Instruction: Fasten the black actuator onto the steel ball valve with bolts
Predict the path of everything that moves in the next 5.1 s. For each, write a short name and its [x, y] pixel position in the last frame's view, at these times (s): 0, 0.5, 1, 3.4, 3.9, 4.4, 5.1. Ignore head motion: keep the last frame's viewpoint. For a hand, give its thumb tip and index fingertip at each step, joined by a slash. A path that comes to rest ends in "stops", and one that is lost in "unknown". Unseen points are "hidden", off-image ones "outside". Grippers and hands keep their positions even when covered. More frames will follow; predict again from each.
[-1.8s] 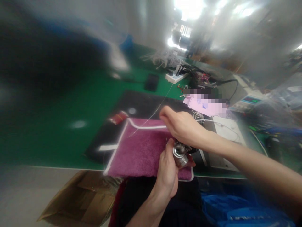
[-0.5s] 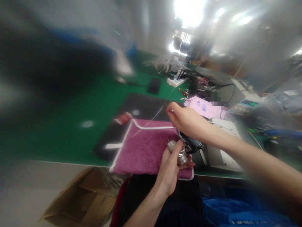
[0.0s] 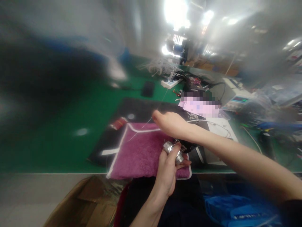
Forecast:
steel ball valve with black actuator: [180, 149] [176, 151] [178, 151] [180, 147] [178, 146] [186, 148] [205, 156]
silver open-end wrench: hidden hidden [162, 119] hidden [243, 150] [250, 158] [250, 158]
left hand: [179, 144]/[179, 145] [178, 145]/[179, 145] [180, 146]/[182, 148] [173, 143]/[177, 146] [171, 143]/[177, 145] [176, 145]/[184, 153] [196, 171]/[190, 160]

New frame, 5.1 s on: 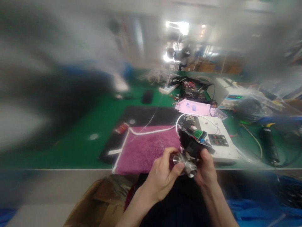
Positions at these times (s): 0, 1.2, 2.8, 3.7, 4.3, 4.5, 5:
steel ball valve with black actuator: [191, 151] [174, 131] [171, 130] stops
left hand: [180, 164]/[178, 156] [173, 141]/[174, 122] [171, 136]/[172, 119] stops
right hand: [202, 149]/[192, 140] [171, 138]/[183, 121] unknown

